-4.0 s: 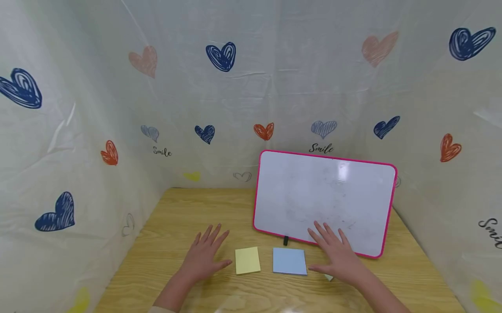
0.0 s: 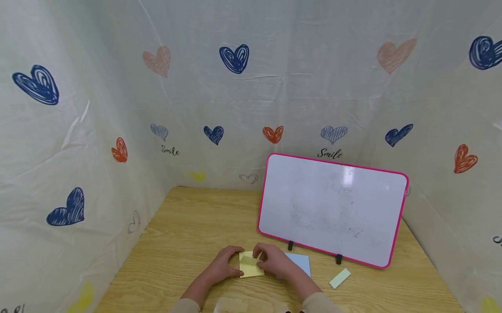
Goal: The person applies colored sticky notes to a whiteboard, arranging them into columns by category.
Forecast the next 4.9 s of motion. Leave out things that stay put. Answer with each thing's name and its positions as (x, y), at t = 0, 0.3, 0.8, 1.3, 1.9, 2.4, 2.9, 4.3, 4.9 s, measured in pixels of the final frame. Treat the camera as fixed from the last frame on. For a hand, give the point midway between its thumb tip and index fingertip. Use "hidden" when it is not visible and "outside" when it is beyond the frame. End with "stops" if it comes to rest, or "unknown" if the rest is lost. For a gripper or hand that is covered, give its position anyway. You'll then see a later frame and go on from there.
yellow sticky note: (249, 259) (249, 256) (251, 253) (253, 250) (255, 247) (258, 245) (260, 243) (273, 216) (277, 201)
left hand: (241, 265) (241, 265) (241, 264) (241, 264) (240, 265) (241, 263) (241, 264) (262, 216) (269, 202)
right hand: (254, 264) (253, 264) (253, 261) (254, 255) (256, 252) (259, 249) (262, 246) (277, 221) (276, 210)

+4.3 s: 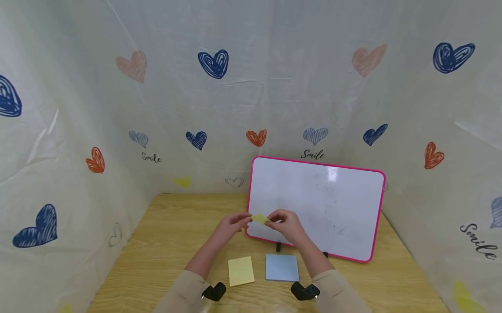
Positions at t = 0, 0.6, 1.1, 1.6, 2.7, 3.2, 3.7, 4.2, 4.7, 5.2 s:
yellow sticky note: (260, 219) (262, 204) (265, 189) (265, 179) (265, 173) stops
left hand: (249, 220) (255, 205) (256, 188) (256, 178) (258, 173) (259, 171) (258, 172) (257, 174) (255, 183) (244, 203)
right hand: (263, 224) (262, 212) (264, 198) (262, 192) (257, 187) unknown

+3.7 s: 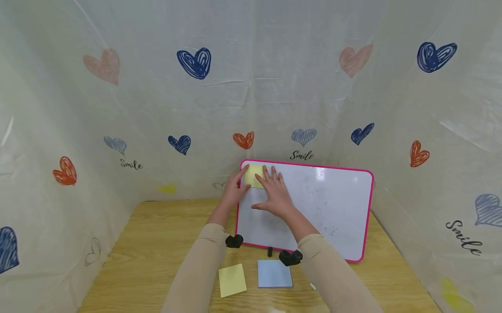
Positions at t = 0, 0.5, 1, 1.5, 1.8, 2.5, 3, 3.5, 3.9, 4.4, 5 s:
left hand: (246, 176) (245, 177) (244, 187) (232, 209) (228, 230) (225, 263) (223, 281) (224, 288) (223, 286) stops
right hand: (251, 192) (256, 192) (253, 197) (248, 212) (247, 225) (238, 264) (233, 284) (232, 288) (232, 288) (232, 282) (233, 277)

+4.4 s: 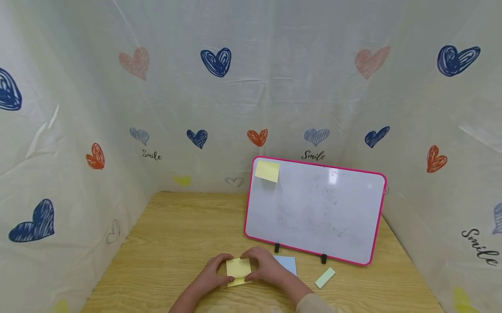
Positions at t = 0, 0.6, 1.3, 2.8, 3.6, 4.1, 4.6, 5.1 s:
yellow sticky note: (238, 268) (237, 266) (238, 262) (241, 256) (244, 252) (245, 249) (248, 244) (254, 230)
left hand: (231, 271) (231, 272) (230, 271) (230, 272) (230, 272) (230, 273) (231, 273) (235, 250)
right hand: (239, 272) (241, 268) (241, 269) (246, 260) (248, 256) (250, 252) (253, 247) (259, 236)

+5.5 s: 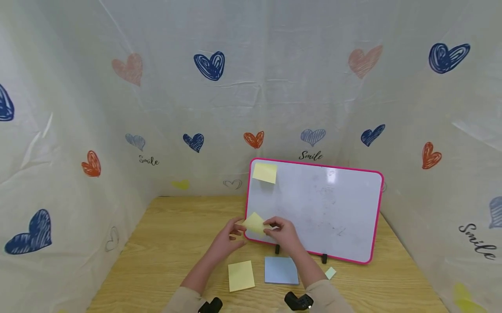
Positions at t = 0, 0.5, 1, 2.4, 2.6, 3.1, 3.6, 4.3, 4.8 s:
yellow sticky note: (255, 223) (260, 214) (261, 204) (261, 195) stops
left hand: (243, 231) (249, 218) (251, 203) (252, 193) stops
right hand: (262, 231) (265, 221) (264, 216) (262, 208) (263, 207) (263, 206) (263, 206) (256, 206) (250, 208)

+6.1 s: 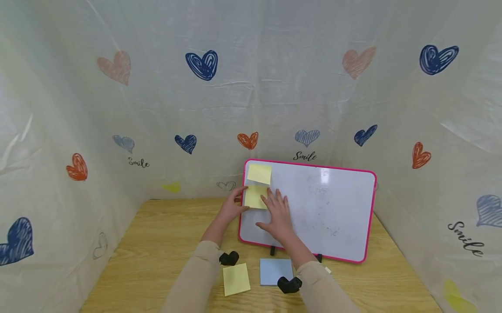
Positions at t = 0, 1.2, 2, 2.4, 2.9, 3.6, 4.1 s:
left hand: (245, 198) (233, 244) (229, 279) (230, 283) (230, 280) (228, 272) (229, 278)
right hand: (256, 211) (241, 254) (235, 286) (235, 286) (236, 283) (237, 289) (238, 280)

